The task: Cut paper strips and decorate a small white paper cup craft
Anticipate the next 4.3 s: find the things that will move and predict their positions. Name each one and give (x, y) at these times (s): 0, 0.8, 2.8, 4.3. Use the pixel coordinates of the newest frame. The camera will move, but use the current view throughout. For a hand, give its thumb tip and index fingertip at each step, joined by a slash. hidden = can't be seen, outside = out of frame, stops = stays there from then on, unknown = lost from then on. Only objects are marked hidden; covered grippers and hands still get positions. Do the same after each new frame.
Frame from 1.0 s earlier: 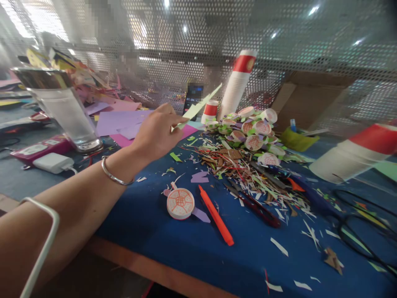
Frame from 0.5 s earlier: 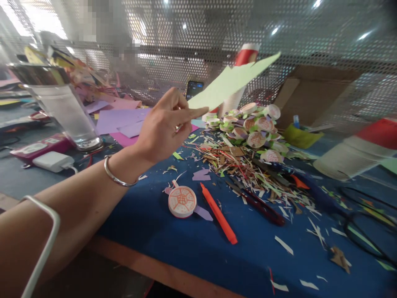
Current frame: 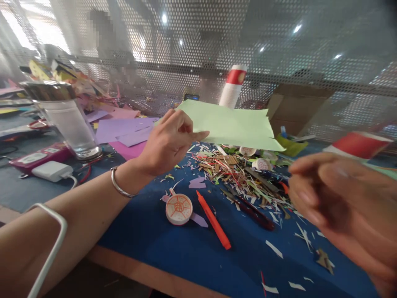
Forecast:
light green paper sheet: (230, 126) (256, 131) (204, 107) (236, 137)
small white paper cup craft with orange drawing: (179, 209) (179, 209) (178, 208) (192, 187)
left hand: (195, 135)/(211, 136) (200, 138)/(193, 134) (171, 120)/(173, 123) (183, 131)/(185, 134)

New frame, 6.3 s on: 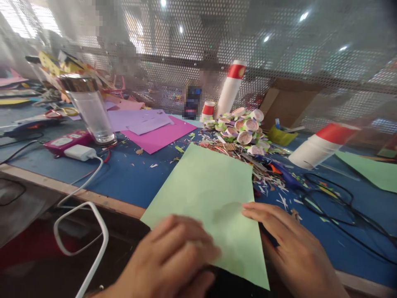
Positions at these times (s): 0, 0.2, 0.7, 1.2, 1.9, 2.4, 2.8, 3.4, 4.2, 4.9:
light green paper sheet: (211, 203) (214, 204) (210, 189) (213, 184) (212, 183) stops
right hand: (259, 221)/(244, 214) (257, 218)/(244, 210) (261, 230)/(250, 217) (250, 230)/(244, 228) (241, 212)/(245, 224) (239, 211)/(243, 222) (237, 210)/(242, 219) (236, 206)/(239, 214) (241, 210)/(242, 217) (237, 210)/(240, 213)

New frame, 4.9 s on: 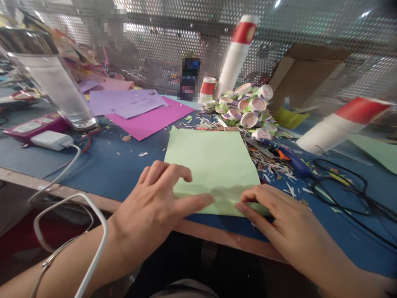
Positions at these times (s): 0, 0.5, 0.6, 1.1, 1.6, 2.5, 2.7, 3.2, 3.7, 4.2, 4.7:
left hand: (185, 198)/(210, 199) (197, 239)/(218, 211) (196, 241)/(220, 211) (190, 238)/(226, 212) (194, 234)/(225, 209) (172, 238)/(211, 209) (145, 236)/(188, 202) (166, 248)/(192, 216) (197, 256)/(209, 213) (176, 250)/(195, 213) (173, 237)/(185, 210)
right hand: (240, 204)/(242, 207) (239, 205)/(243, 199) (241, 204)/(243, 197) (247, 202)/(247, 195) (241, 234)/(233, 214) (252, 241)/(246, 213) (252, 241)/(247, 214) (253, 240)/(246, 215) (261, 236)/(255, 215) (273, 215)/(268, 201) (277, 200)/(277, 195)

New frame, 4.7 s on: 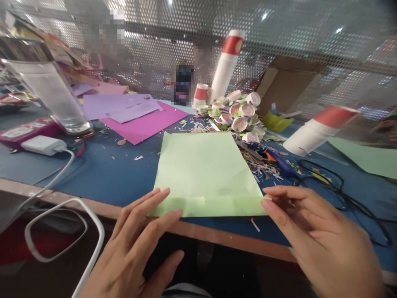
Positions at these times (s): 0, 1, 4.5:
light green paper sheet: (205, 175) (202, 174) (189, 169)
left hand: (169, 238)/(180, 211) (159, 198)/(150, 176) (191, 209)/(198, 206)

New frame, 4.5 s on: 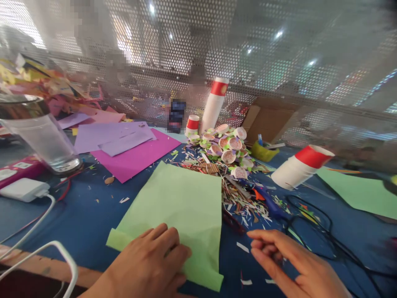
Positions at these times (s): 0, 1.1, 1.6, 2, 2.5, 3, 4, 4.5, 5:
knife with dark red handle: (231, 220) (253, 251) (260, 273) (267, 295) outside outside outside outside outside
left hand: (175, 266)/(183, 264) (194, 271)/(180, 286) (192, 272)/(179, 285) (190, 274)/(206, 265) (198, 287)/(201, 268) (197, 287)/(201, 268) outside/(222, 280) outside/(221, 281) (198, 297)/(219, 279)

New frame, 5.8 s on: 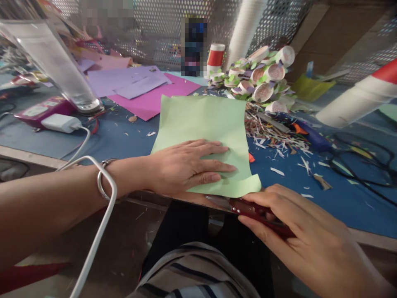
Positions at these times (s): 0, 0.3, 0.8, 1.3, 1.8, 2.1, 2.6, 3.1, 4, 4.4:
knife with dark red handle: (247, 209) (235, 207) (218, 203) (229, 203) (230, 203) (227, 204) (218, 204) (209, 203) (202, 202) (198, 202)
left hand: (216, 188)/(237, 177) (213, 199)/(225, 185) (216, 183)/(235, 171) (215, 184)/(232, 170) (215, 180)/(230, 168) (209, 180)/(226, 168) (205, 187)/(224, 167) (208, 183)/(224, 167) (209, 176)/(225, 166) (206, 177)/(222, 165)
right hand: (247, 214)/(243, 205) (234, 212)/(233, 205) (215, 207)/(215, 198) (229, 206)/(228, 203) (233, 205)/(231, 200) (229, 206)/(224, 197) (219, 208)/(212, 196) (211, 206)/(205, 195) (203, 204)/(198, 194) (199, 203)/(192, 195)

